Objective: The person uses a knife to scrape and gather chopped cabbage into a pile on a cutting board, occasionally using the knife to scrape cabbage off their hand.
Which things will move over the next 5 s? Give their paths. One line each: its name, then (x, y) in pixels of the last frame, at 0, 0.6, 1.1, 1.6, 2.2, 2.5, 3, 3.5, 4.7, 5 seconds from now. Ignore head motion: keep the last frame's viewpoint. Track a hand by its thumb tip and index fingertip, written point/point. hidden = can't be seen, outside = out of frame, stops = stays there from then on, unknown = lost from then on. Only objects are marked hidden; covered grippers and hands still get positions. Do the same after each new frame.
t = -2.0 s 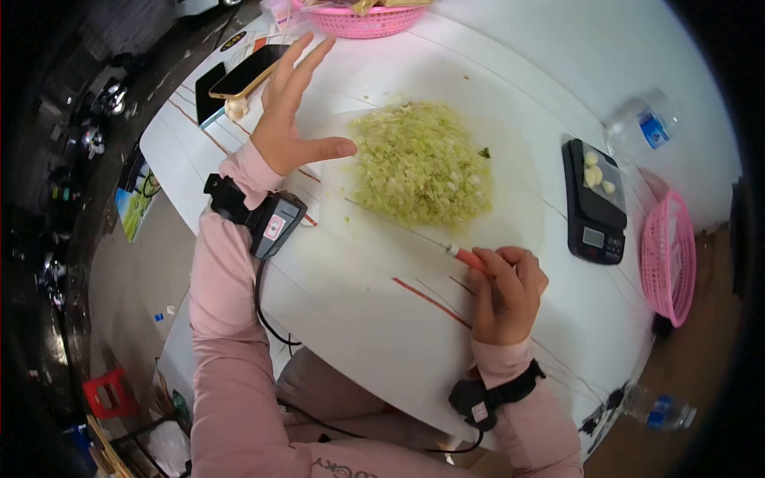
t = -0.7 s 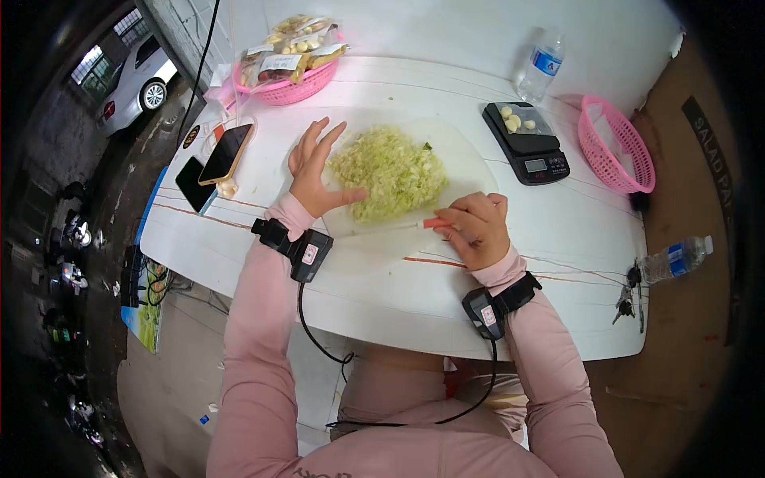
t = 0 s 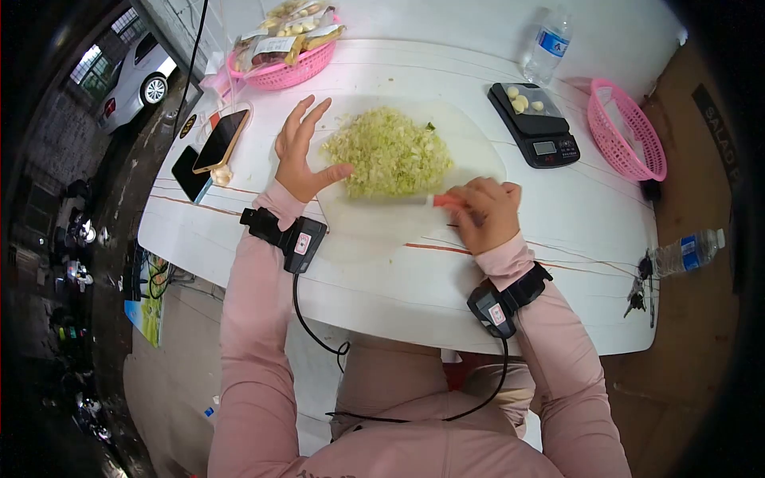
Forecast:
left hand: (354, 174)/(327, 104) (314, 130)/(318, 102) (360, 180)/(337, 112) (365, 200)/(342, 114) (371, 198)/(338, 105) (369, 198)/(334, 107) (368, 207)/(337, 109) (367, 198)/(324, 97) (369, 204)/(333, 108) (370, 206)/(339, 116)
right hand: (452, 209)/(451, 196) (454, 212)/(454, 199) (455, 204)/(454, 187) (446, 208)/(446, 192) (443, 211)/(443, 196) (446, 207)/(445, 196) (451, 210)/(441, 198) (457, 213)/(444, 192) (454, 219)/(436, 197) (455, 219)/(434, 201)

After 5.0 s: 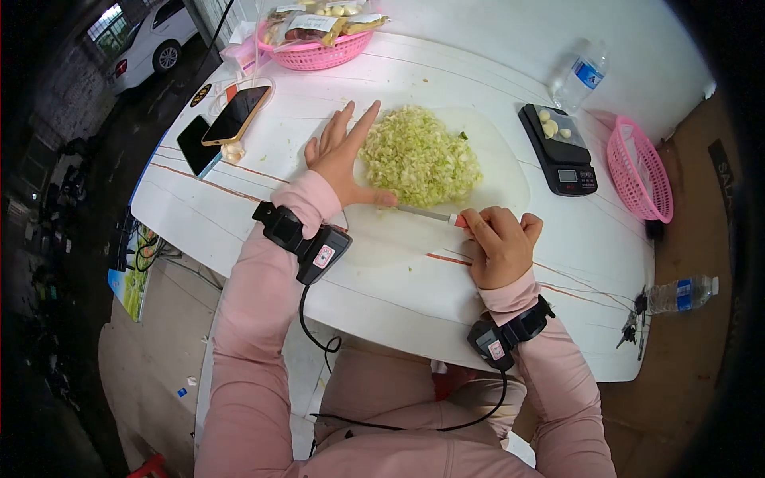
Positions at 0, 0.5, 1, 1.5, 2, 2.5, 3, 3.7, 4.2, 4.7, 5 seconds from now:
small knife with orange-red handle: (439, 216) (447, 204) (444, 207) (443, 212) (440, 216) (438, 219) (446, 206) (434, 211) (460, 193) (456, 197) (445, 208)
left hand: (393, 209)/(375, 108) (402, 200)/(380, 94) (398, 199)/(384, 96) unknown
right hand: (482, 234)/(466, 215) (490, 229)/(475, 206) (484, 233)/(470, 207) (481, 235)/(467, 213) (477, 235)/(466, 216) (479, 235)/(469, 216) (484, 227)/(477, 206) (471, 233)/(466, 212) (491, 217)/(488, 197) (487, 217)/(484, 202) (480, 227)/(474, 211)

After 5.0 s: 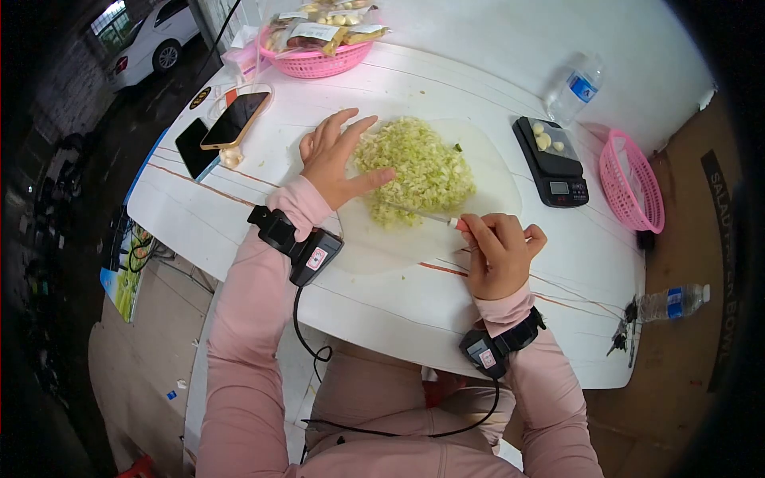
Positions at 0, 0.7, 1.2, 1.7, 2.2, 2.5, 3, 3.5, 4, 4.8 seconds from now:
left hand: (391, 183)/(372, 123) (385, 208)/(371, 124) (380, 221)/(376, 128) (383, 220)/(376, 115) (388, 220)/(380, 112) (393, 213)/(384, 111) (396, 214)/(385, 104) (391, 217)/(388, 110) (399, 211)/(386, 116) (397, 216)/(390, 116)

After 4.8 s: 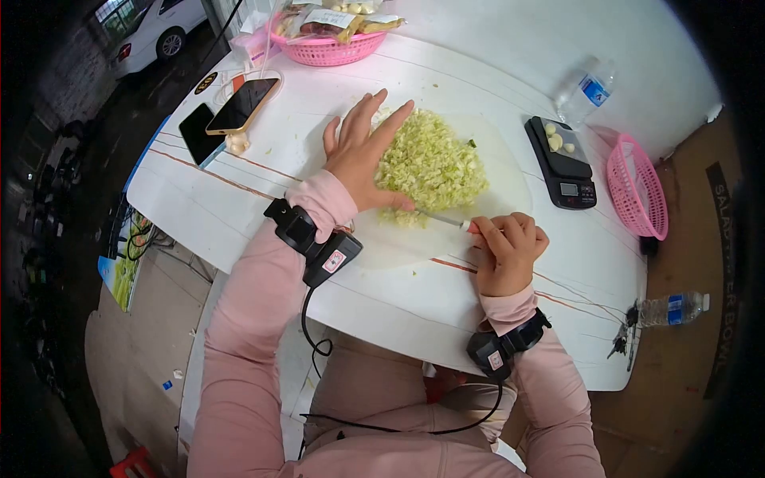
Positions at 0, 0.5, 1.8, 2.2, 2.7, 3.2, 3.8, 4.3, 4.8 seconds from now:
small knife with orange-red handle: (452, 221) (449, 224) (453, 222) (452, 222) (453, 225) (456, 223) (451, 231) (444, 235) (460, 214)
left hand: (410, 209)/(409, 108) (405, 213)/(406, 109) (407, 212)/(412, 109) (408, 212)/(414, 113) (414, 218)/(423, 125) (413, 213)/(423, 118) (409, 221)/(414, 128) (405, 222)/(420, 123) (413, 201)/(410, 93)

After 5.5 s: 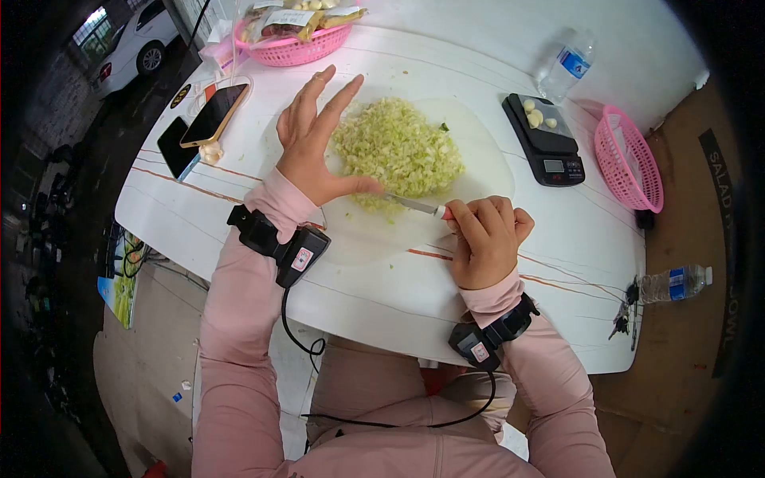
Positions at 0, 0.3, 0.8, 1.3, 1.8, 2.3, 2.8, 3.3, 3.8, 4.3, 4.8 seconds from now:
small knife with orange-red handle: (427, 208) (424, 215) (424, 214) (422, 219) (426, 211) (427, 212) (422, 217) (416, 231) (432, 200) (431, 205) (427, 212)
left hand: (381, 193)/(366, 85) (378, 203)/(372, 101) (378, 204)/(367, 94) (375, 210)/(372, 107) (381, 204)/(371, 100) (379, 201)/(366, 97) (377, 208)/(375, 105) (375, 220)/(377, 106) (386, 192)/(354, 75) (386, 193)/(364, 91) (384, 201)/(368, 102)
right hand: (465, 230)/(451, 209) (462, 239)/(447, 216) (464, 233)/(450, 213) (459, 239)/(445, 218) (463, 235)/(451, 210) (461, 234)/(449, 214) (459, 236)/(444, 220) (452, 242)/(442, 228) (465, 218)/(459, 203) (463, 222)/(452, 209) (460, 225)/(447, 214)

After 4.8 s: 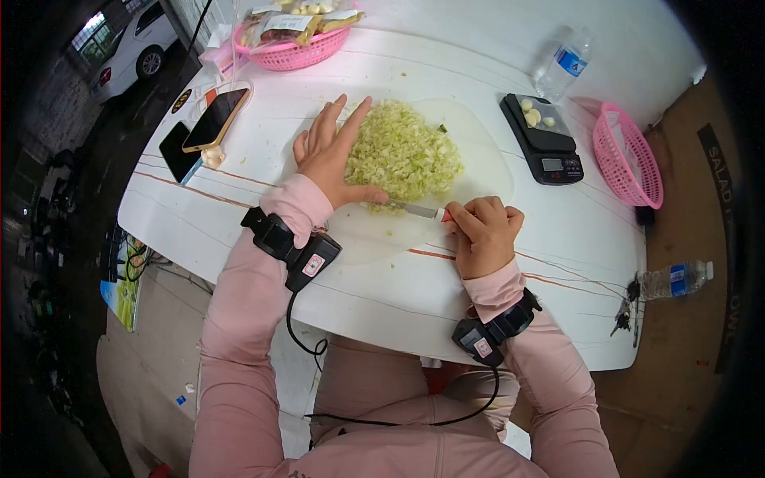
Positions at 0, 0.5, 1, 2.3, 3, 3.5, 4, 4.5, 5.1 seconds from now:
small knife with orange-red handle: (427, 212) (426, 214) (428, 207) (462, 164) (468, 165) (468, 176) (477, 174) (470, 180) (483, 168)
right hand: (459, 224)/(447, 213) (464, 227)/(449, 212) (463, 224)/(453, 206) (475, 209)/(480, 184) (481, 205)/(476, 185) (485, 210)/(476, 194) (491, 209)/(483, 193) (491, 215)/(486, 200) (499, 208)/(493, 184)

